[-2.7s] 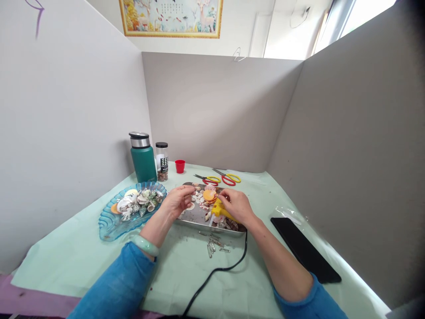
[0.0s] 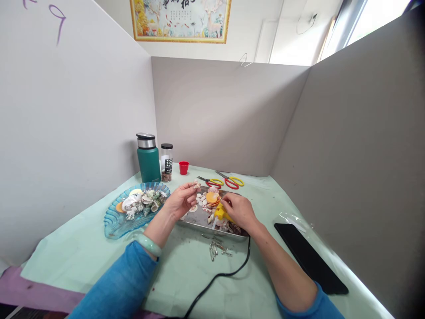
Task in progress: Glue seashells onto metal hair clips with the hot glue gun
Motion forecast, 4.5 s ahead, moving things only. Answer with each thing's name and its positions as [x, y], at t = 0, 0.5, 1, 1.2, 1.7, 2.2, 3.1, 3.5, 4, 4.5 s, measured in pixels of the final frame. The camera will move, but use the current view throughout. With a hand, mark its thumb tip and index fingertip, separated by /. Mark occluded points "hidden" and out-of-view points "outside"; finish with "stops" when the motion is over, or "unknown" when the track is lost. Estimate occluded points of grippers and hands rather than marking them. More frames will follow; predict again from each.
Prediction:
seashell-decorated metal hair clip: [197, 186] [200, 185] [201, 184] [200, 185] [157, 195] [140, 211] [134, 209] [134, 210] [133, 211] [132, 214]
left hand: [199, 188]/[197, 186] [199, 187]/[199, 186] [199, 188]/[197, 188] [200, 188]/[197, 187] [158, 194]/[157, 193] [139, 212]/[140, 212] [135, 204]/[138, 204] [133, 206]/[136, 206] [126, 209]/[138, 206] [120, 210]/[131, 207]

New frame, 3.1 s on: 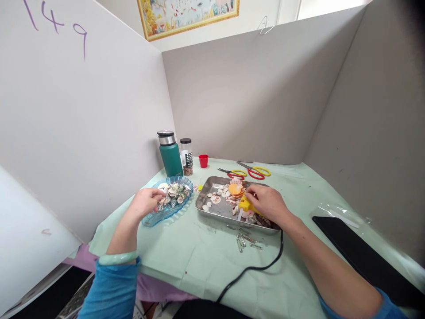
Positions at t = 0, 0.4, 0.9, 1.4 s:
left hand: [163, 196]/[166, 197] [161, 198]/[165, 199] [157, 201]/[165, 198] [152, 202]/[160, 199]

